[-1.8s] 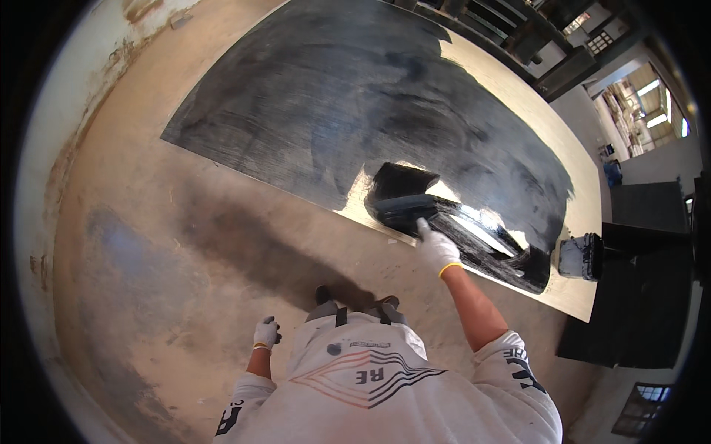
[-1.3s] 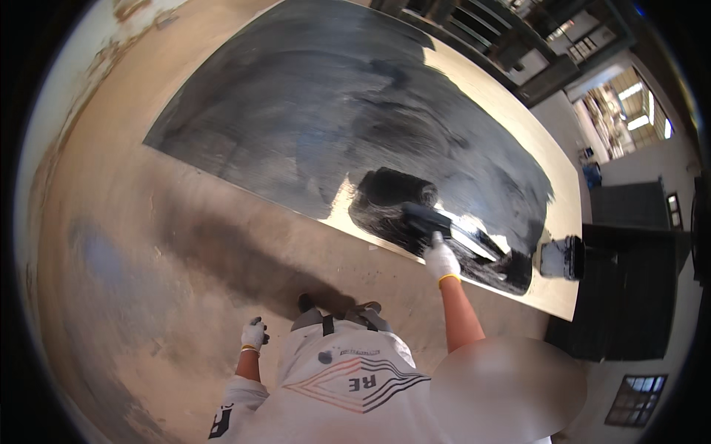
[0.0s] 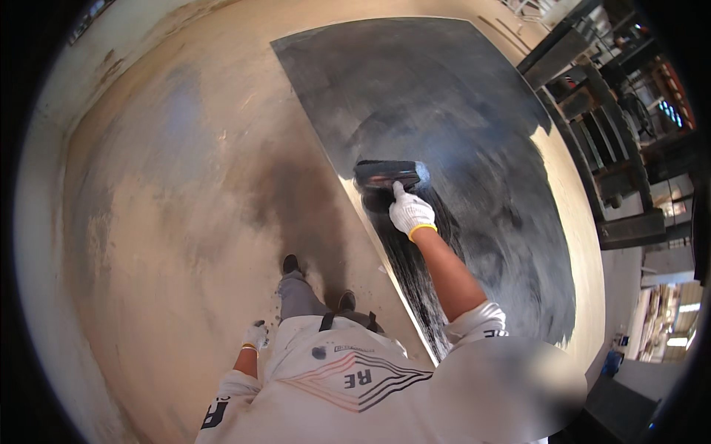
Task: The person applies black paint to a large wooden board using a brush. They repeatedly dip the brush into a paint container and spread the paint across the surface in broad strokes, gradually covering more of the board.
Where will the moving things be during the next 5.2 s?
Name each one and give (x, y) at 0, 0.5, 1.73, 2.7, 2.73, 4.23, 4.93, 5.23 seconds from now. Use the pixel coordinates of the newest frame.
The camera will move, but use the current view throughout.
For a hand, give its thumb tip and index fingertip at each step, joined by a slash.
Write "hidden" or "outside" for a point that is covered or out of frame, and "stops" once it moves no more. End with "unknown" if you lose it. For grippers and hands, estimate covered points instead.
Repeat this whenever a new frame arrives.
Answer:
wide black paint spreader brush: (389, 175) (419, 235) (380, 216) (444, 342) (448, 344) (470, 394) (474, 416) (484, 419)
left hand: (264, 326)/(264, 321) (267, 360)/(266, 354) (260, 363)/(257, 356) (291, 413)/(289, 407) (294, 416)/(292, 410) outside/(333, 442) (337, 442)/(334, 436) (335, 434)/(332, 427)
right hand: (396, 203)/(399, 185) (456, 236)/(437, 229) (413, 198)/(391, 205) (479, 335)/(460, 339) (483, 336)/(463, 339) (481, 393)/(485, 382) (491, 416)/(487, 409) (497, 424)/(493, 416)

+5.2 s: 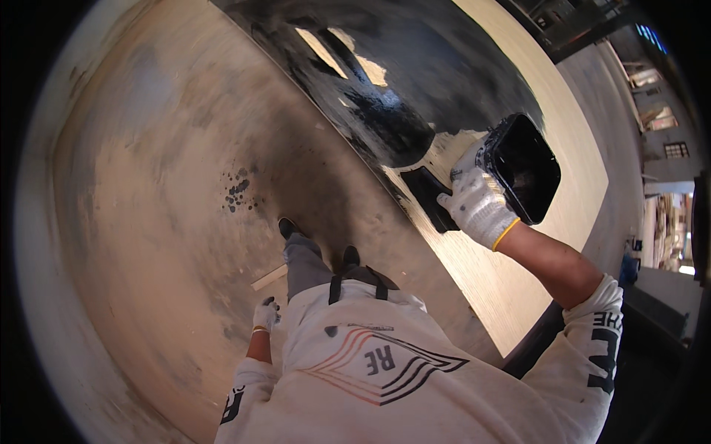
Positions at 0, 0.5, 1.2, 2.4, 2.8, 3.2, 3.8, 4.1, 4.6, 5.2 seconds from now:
wide black paint spreader brush: (430, 198) (417, 193) (410, 148) (245, 18) (305, 39) (294, 32) (365, 73) (378, 75) (327, 88) (394, 119)
left hand: (273, 302)/(273, 296) (244, 264)/(247, 259) (221, 193)/(225, 188) (225, 27)/(234, 20) (274, 39)/(288, 37) (273, 37)/(276, 39) (334, 65)/(341, 63) (350, 71)/(353, 70) (296, 104)/(305, 92) (354, 116)/(373, 110)
right hand: (457, 205)/(448, 196) (438, 194)/(442, 190) (417, 177)/(426, 157) (281, 89)/(297, 90) (257, 100)/(273, 95) (286, 147)/(298, 148) (320, 237)/(330, 233) (334, 255)/(343, 250) (377, 257)/(382, 251) (448, 263)/(439, 258)

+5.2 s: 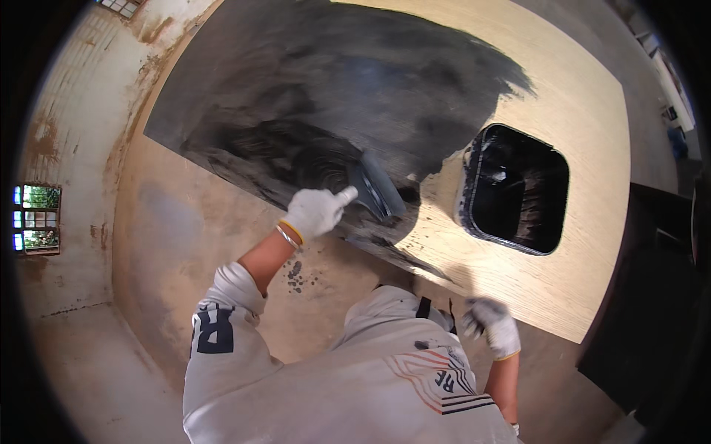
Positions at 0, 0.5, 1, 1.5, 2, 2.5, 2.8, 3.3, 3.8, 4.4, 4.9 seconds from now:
wide black paint spreader brush: (374, 188) (409, 220) (418, 248) (465, 230) (476, 227) (515, 252) (510, 244) (428, 202) (442, 175) (425, 174) (432, 233)
square bucket of black paint: (513, 189) (507, 183) (557, 179) (602, 169) (613, 168) (618, 174) stops
left hand: (337, 210)/(350, 191) (378, 245)/(386, 224) (402, 284)/(398, 259) (454, 269)/(444, 245) (478, 265)/(460, 253) (531, 272)/(533, 270) (533, 297)/(532, 286) (445, 333)/(443, 325) (428, 335)/(427, 330) stops
right hand: (481, 305)/(473, 299) (545, 200)/(535, 194) (589, 186)/(583, 178) (630, 189)/(623, 179) (641, 185)/(633, 176) (567, 261)/(560, 237) (531, 262)/(524, 241) (462, 204)/(449, 186) (469, 189)/(456, 170) (450, 185)/(436, 169) (467, 234)/(452, 221)

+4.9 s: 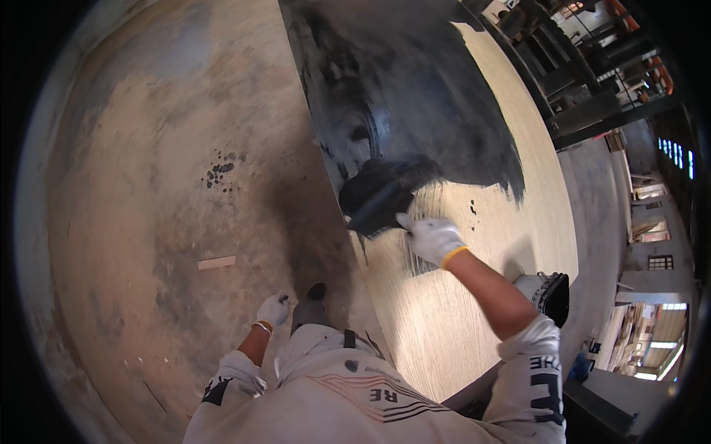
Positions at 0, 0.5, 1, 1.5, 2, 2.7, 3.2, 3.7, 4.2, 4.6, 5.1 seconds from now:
wide black paint spreader brush: (381, 209) (391, 244) (387, 255) (387, 276) (391, 292) (396, 283) (401, 245) (399, 239) (398, 248) (418, 215) (430, 207)
left hand: (285, 302)/(286, 299) (271, 314)/(271, 309) (270, 338)/(271, 333) (270, 347)/(269, 342) (297, 400)/(296, 394) (292, 414)/(291, 408) (287, 397)/(286, 391) (287, 390)/(286, 385) (282, 369)/(282, 365) stops
right hand: (407, 231)/(402, 216) (434, 245)/(414, 236) (429, 236)/(402, 237) (426, 267)/(404, 265) (424, 284)/(404, 280) (434, 276)/(407, 268) (428, 253)/(416, 238) (433, 233)/(416, 224) (442, 232)/(413, 227) (456, 214)/(434, 209) (467, 207)/(446, 196)

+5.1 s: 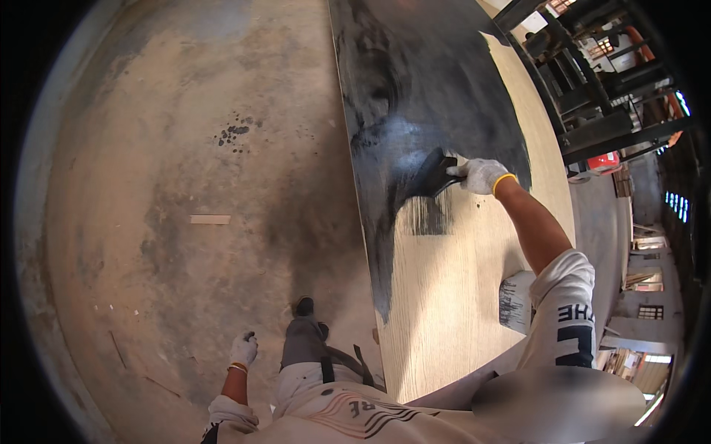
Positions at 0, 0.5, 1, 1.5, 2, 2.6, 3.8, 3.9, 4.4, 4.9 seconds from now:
wide black paint spreader brush: (437, 174) (442, 163) (454, 177) (433, 188) (426, 213) (392, 293) (372, 297) (379, 348) (382, 345) (389, 340)
left hand: (252, 337)/(254, 334) (254, 343)/(254, 339) (252, 341)/(252, 336) (256, 337)/(256, 332) (258, 349)/(259, 345) (280, 369)/(280, 362) (338, 397)/(334, 391) (348, 404)/(344, 398) (405, 407)/(402, 404) (397, 409)/(395, 404)
right hand: (474, 177)/(454, 167) (466, 179)/(453, 163) (477, 195)/(465, 181) (458, 204)/(442, 190) (450, 226)/(438, 211) (433, 291)/(409, 278) (402, 286)/(385, 276) (399, 338)/(392, 326) (411, 332)/(393, 324) (408, 340)/(397, 327)

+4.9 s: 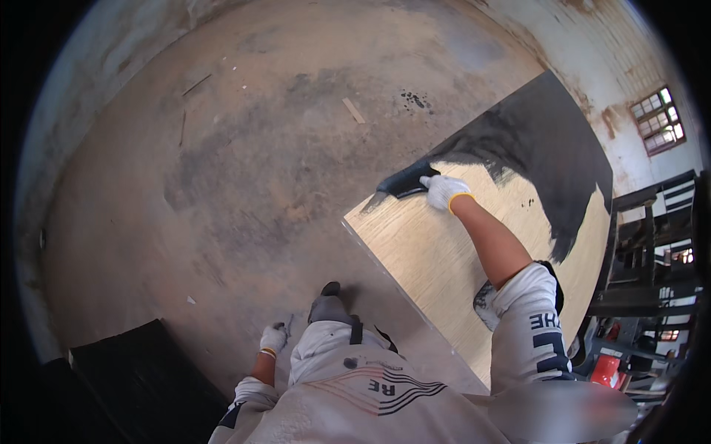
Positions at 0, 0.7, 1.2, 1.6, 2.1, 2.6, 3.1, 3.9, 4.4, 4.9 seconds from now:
wide black paint spreader brush: (409, 181) (392, 197) (417, 205) (369, 226) (393, 245) (389, 228) (413, 211) (443, 182) (554, 302) hidden
left hand: (282, 326)/(284, 324) (282, 302)/(284, 298) (282, 299)/(285, 297) (284, 335)/(285, 331) (312, 370)/(312, 366) (310, 372)/(310, 368) (293, 356)/(294, 351) (295, 326)/(296, 320) (475, 304)/(466, 294) (503, 302)/(493, 299)
right hand: (421, 191)/(419, 186) (410, 213)/(404, 202) (437, 222)/(431, 208) (401, 223)/(385, 220) (407, 235)/(404, 229) (410, 218)/(399, 216) (432, 203)/(420, 201) (478, 203)/(467, 189) (561, 331)/(558, 315) (527, 305)/(526, 303)

